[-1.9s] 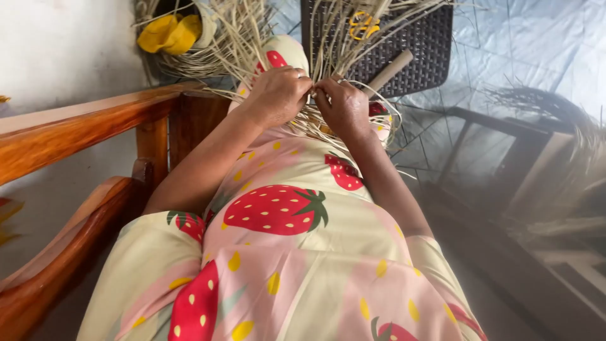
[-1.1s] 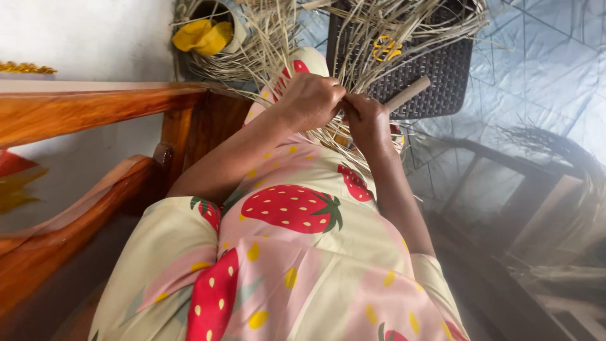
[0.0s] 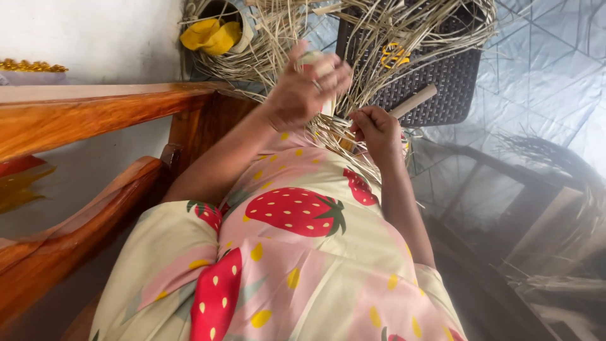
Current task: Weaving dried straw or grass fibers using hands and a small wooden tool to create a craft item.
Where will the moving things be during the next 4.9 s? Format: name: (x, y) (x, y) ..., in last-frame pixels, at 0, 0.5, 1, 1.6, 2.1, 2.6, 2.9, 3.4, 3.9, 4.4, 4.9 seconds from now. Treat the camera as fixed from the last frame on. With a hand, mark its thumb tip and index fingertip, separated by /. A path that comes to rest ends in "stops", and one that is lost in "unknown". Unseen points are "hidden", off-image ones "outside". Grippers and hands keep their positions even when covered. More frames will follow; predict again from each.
single long straw strip: (345, 110) (338, 83) (360, 73) (389, 108) (370, 110) (378, 98) (373, 93) (363, 109) (339, 74) (377, 88) (373, 114)
left hand: (338, 90)/(353, 79) (312, 48)/(315, 45) (351, 45)/(363, 24) (329, 77)/(319, 84) (358, 108)/(351, 114) (319, 61)/(318, 76) (274, 23)/(275, 32) (356, 108)/(351, 109) (243, 10)/(240, 18) (377, 89)/(409, 91) (360, 105)/(377, 101)
right hand: (358, 115)/(353, 118) (368, 128)/(364, 131) (388, 127)/(385, 122) (454, 141)/(453, 142) (378, 116)/(385, 98) (439, 140)/(439, 134) (479, 174)/(477, 174) (366, 118)/(365, 116) (423, 131)/(419, 128) (408, 127)/(408, 126) (381, 122)/(378, 122)

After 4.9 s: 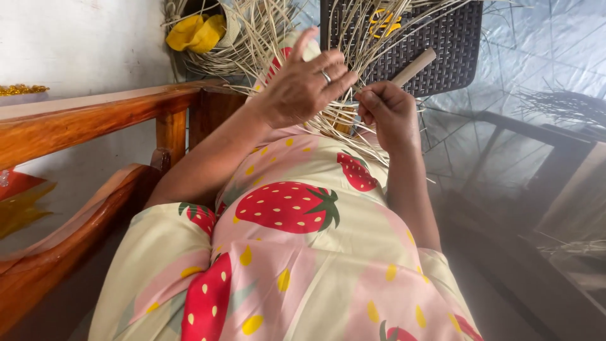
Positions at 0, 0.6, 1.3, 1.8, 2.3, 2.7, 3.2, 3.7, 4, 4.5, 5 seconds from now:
partly woven straw piece: (327, 117) (302, 105) (301, 111) (298, 115) (301, 115) (306, 115) (311, 113) (317, 114) (314, 113) stops
single long straw strip: (354, 89) (208, 94) (288, 115) (288, 124) (296, 114) hidden hidden hidden hidden hidden hidden
left hand: (340, 81)/(355, 74) (285, 77)/(278, 90) (302, 127)/(285, 125) (297, 128)/(289, 124) (282, 120)/(288, 113) (286, 111)/(293, 109) (292, 106)/(297, 110) (305, 100)/(303, 103) (297, 115)/(302, 108) (294, 109)/(292, 110) (300, 114)/(295, 107)
right hand: (365, 96)/(362, 96) (325, 116)/(321, 109) (317, 119)/(318, 115) (305, 114)/(302, 109) (311, 112)/(310, 110) (317, 113)/(315, 109) (317, 109)/(315, 107) (320, 106)/(319, 104) (317, 106)/(317, 105) (315, 107)/(315, 105) (312, 102)/(313, 101)

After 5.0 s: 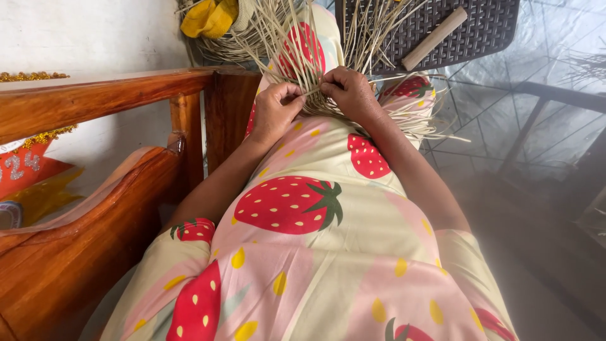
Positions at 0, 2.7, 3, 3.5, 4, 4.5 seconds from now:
left hand: (309, 102)/(304, 96) (298, 94)/(296, 90) (296, 99)/(300, 93) (297, 106)/(299, 98) (298, 108)/(300, 104) (303, 114)/(305, 110)
right hand: (322, 90)/(322, 88) outside (318, 90)/(321, 86) (319, 93)/(319, 91) (331, 80)/(324, 76) (303, 100)/(304, 95)

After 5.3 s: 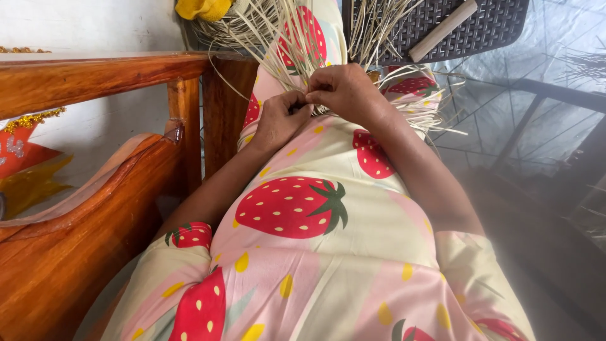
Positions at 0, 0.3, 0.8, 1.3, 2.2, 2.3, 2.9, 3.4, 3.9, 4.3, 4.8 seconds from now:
partly woven straw piece: (317, 102) (317, 93) (318, 84) (322, 72) (319, 55) (321, 57) (327, 77) (320, 65) (322, 63) (322, 71) (325, 80)
single long straw strip: hidden hidden (381, 52) (422, 42) (404, 124) (409, 126) (374, 40) (384, 14) (395, 30) (392, 27) (400, 20)
left hand: (306, 111)/(309, 109) (309, 108)/(313, 103) (302, 90)/(303, 85) (306, 78)/(308, 73) (301, 61)/(304, 55) (303, 63)/(306, 57) (309, 79)/(311, 74) (301, 70)/(304, 67) (308, 74)/(311, 72) (313, 82)/(312, 73) (313, 85)/(309, 83)
right hand: (313, 100)/(313, 95) (321, 117)/(324, 112) (359, 77)/(370, 71) (393, 58)/(380, 62) (455, 165)/(459, 166) (472, 168)/(477, 168) (402, 27)/(387, 26) (355, 46)/(350, 47) (315, 85)/(318, 84) (327, 76)/(323, 77) (323, 74)/(321, 74)

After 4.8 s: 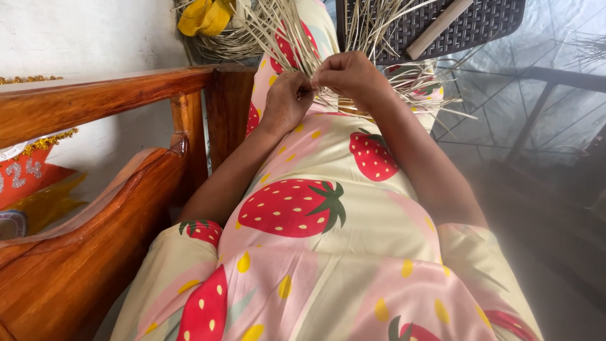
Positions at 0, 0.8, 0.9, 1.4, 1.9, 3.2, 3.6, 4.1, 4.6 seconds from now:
partly woven straw piece: (320, 87) (318, 84) (315, 83) (314, 73) (321, 69) (315, 57) (312, 57) (315, 57) (320, 65)
single long straw strip: (388, 24) (336, 66) (335, 65) (329, 49) (330, 95) (329, 141) (334, 150) (363, 130) (417, 115)
left hand: (310, 93)/(305, 92) (308, 84)/(308, 78) (307, 83)/(307, 78) (310, 89)/(309, 80) (305, 77)/(305, 71) (302, 65)/(301, 58) (296, 63)/(296, 56) (300, 67)/(298, 60) (304, 71)/(303, 66)
right hand: (318, 82)/(316, 83) (325, 89)/(325, 69) (324, 89)/(325, 70) (317, 71)/(320, 66) (336, 107)/(339, 99) (345, 121)/(327, 109) (348, 128)/(331, 121) (357, 129)/(358, 132) (378, 119)/(379, 115)

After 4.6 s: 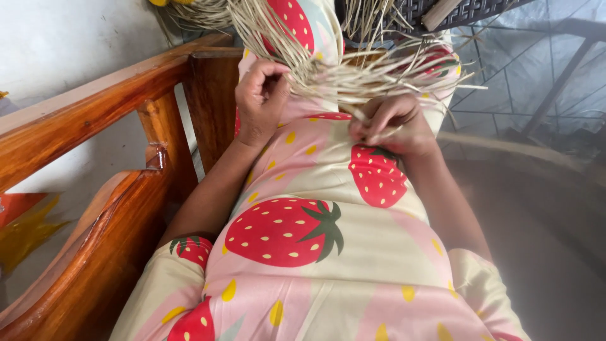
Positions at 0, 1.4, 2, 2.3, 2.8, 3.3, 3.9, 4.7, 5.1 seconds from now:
partly woven straw piece: (307, 73) (319, 88) (302, 82) (299, 86) (301, 85) (313, 89) (303, 82) stops
single long straw strip: (417, 133) outside (399, 11) (413, 6) (416, 24) outside outside (317, 58) (301, 97)
left hand: (290, 81)/(287, 75) (307, 101)/(307, 95) (298, 95)/(295, 94) (299, 96)/(299, 92) (297, 94)/(292, 94) (302, 93)/(295, 97) (296, 90)/(295, 89) (300, 89)/(292, 91) (297, 88)/(295, 84)
right hand: (373, 136)/(374, 132) (387, 35)/(394, 20) (321, 76)/(311, 66) (307, 78)/(294, 76) (302, 56)/(305, 59) outside (291, 69)/(297, 66) (290, 94)/(298, 80) (310, 97)/(319, 94)

